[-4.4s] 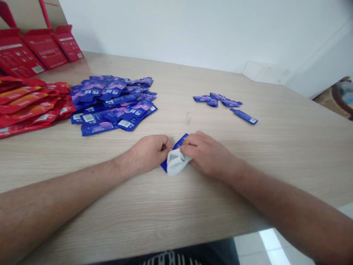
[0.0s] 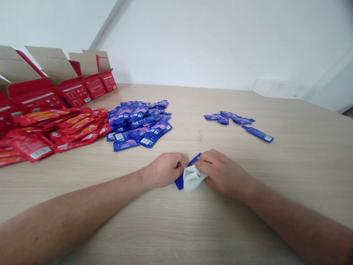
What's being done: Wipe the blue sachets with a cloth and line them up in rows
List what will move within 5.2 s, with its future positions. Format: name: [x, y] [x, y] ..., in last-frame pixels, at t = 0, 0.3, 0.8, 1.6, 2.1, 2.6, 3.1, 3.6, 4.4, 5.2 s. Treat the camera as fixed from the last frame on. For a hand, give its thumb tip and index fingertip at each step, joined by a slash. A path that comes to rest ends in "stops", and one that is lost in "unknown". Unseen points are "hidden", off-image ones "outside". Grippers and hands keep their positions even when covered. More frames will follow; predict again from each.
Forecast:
white cloth: [192, 177] [193, 176] [191, 176] [191, 177] [193, 168] [190, 179] [194, 173] [205, 158] [205, 159] [221, 125]
blue sachet: [189, 170] [188, 173] [187, 172] [187, 173] [190, 175] [187, 172] [190, 174] [177, 140] hidden hidden
left hand: [182, 168]/[185, 171] [181, 169]/[184, 173] [182, 169]/[184, 173] [181, 169]/[183, 173] [182, 169]/[183, 173] [182, 169]/[183, 173] [182, 169]/[184, 173] [165, 137]/[164, 139] [145, 130]/[142, 133] [168, 150]/[165, 153]
right hand: [203, 173]/[197, 171] [202, 174]/[198, 171] [200, 175]/[197, 170] [200, 173]/[197, 170] [201, 170]/[198, 167] [201, 173]/[199, 170] [202, 172]/[199, 170] [214, 159]/[210, 156] [214, 161]/[209, 159] [219, 127]/[218, 121]

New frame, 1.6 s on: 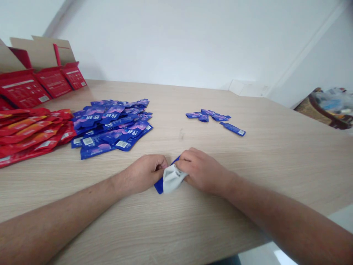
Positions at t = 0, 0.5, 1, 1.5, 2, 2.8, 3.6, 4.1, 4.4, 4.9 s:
white cloth: [173, 178] [174, 168] [172, 180] [175, 174] [186, 156] [186, 158] [201, 124] [199, 113] [201, 133] [211, 162]
blue sachet: [168, 174] [171, 176] [168, 174] [171, 175] [156, 141] hidden hidden hidden hidden hidden
blue sachet: [194, 115] [194, 115] [194, 115] [194, 115] [194, 115] [194, 115] [194, 115] [191, 116] [189, 137] [180, 170]
blue sachet: [204, 119] [204, 119] [204, 119] [204, 119] [204, 119] [204, 119] hidden hidden hidden [194, 169]
left hand: [162, 171]/[164, 175] [162, 171]/[164, 175] [163, 171]/[165, 174] [163, 171]/[166, 174] [143, 140]/[143, 142] [120, 133]/[117, 136] [148, 152]/[145, 156] [148, 154]/[146, 158] [153, 156]/[149, 159] [185, 183]/[182, 157]
right hand: [181, 173]/[179, 170] [182, 169]/[180, 166] [182, 172]/[180, 170] [183, 171]/[180, 170] [194, 157]/[191, 154] [195, 159]/[190, 158] [199, 125]/[198, 119] [196, 113]/[199, 112] [196, 131]/[196, 129] [208, 156]/[197, 151]

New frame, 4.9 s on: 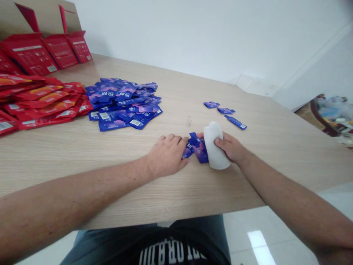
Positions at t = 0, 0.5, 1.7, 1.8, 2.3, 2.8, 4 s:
white cloth: [215, 146] [216, 165] [198, 149] [197, 147] [180, 157] [179, 160] [188, 155]
blue sachet: [188, 149] [166, 159] [181, 155] [181, 153] [177, 155] [179, 154] [185, 146]
blue sachet: [200, 149] [204, 142] [233, 133] stops
left hand: [190, 161]/[189, 140] [173, 151]/[176, 149] [177, 153]/[176, 155] [177, 151]/[175, 154] [172, 151]/[173, 156] stops
right hand: [214, 140]/[202, 137] [211, 167]/[207, 159] [194, 152]/[188, 148] [193, 149]/[190, 144] [192, 154]/[186, 153] [189, 157]/[186, 157] [197, 154]/[195, 154]

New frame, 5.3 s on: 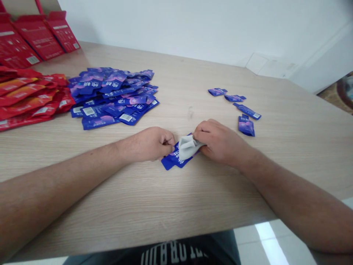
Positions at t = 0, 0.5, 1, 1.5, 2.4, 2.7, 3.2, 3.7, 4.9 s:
white cloth: [189, 147] [176, 164] [186, 141] [179, 158] [208, 114] [201, 124] [197, 133] [180, 154] [172, 166]
blue sachet: [179, 153] [176, 148] [179, 151] [176, 148] [180, 141] [177, 144] [176, 150] [176, 153] [172, 149]
left hand: [169, 151]/[172, 155] [171, 151]/[172, 152] [170, 151]/[171, 153] [170, 152]/[171, 153] [177, 155]/[170, 149] [172, 155]/[165, 140] [165, 142]/[163, 145] [169, 146]/[169, 149] [169, 145]/[170, 148]
right hand: [196, 147]/[192, 146] [190, 151]/[183, 150] [194, 144]/[189, 144] [193, 147]/[183, 147] [210, 119]/[208, 117] [205, 128]/[204, 126] [207, 133]/[201, 132] [190, 150]/[185, 148] [186, 151]/[180, 150]

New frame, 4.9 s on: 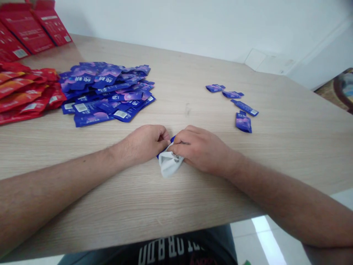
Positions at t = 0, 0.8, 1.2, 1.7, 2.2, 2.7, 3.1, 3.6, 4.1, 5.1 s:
white cloth: [170, 163] [187, 139] [178, 151] [181, 141] [170, 165] [181, 142] [174, 156] [180, 140] [173, 157] [175, 150]
blue sachet: [169, 146] [178, 148] [173, 146] [177, 151] [167, 151] [175, 148] [172, 146] [175, 147] [173, 143] [173, 142]
right hand: [183, 148]/[178, 148] [193, 137]/[187, 136] [189, 143]/[183, 142] [189, 143]/[185, 142] [183, 150]/[178, 149] [187, 143]/[184, 141] [186, 146]/[181, 145] [187, 142]/[184, 140] [185, 147]/[180, 145] [185, 143]/[180, 142]

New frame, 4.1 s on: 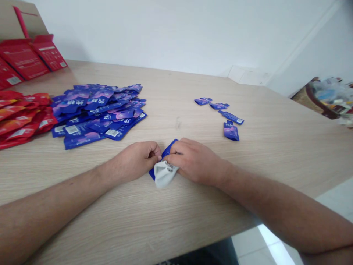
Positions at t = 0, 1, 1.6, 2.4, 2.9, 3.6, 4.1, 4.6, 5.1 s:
white cloth: [165, 173] [166, 165] [165, 167] [167, 168] [176, 140] [187, 135] [187, 137] [187, 137] [233, 112]
blue sachet: [165, 158] [165, 157] [164, 157] [165, 158] [168, 157] [113, 102] [103, 102] [107, 102] [105, 104]
left hand: [156, 158]/[159, 161] [156, 159]/[158, 161] [157, 158]/[159, 160] [157, 158]/[158, 161] [158, 156]/[157, 158] [99, 104]/[102, 100] [99, 112]/[101, 107] [103, 106]/[105, 99] [140, 135]/[146, 130]
right hand: [176, 161]/[171, 159] [176, 157]/[171, 156] [175, 158]/[170, 157] [175, 158]/[170, 156] [183, 142]/[179, 140] [191, 138]/[186, 135] [191, 140]/[185, 136] [190, 140]/[186, 136] [230, 111]/[234, 108]

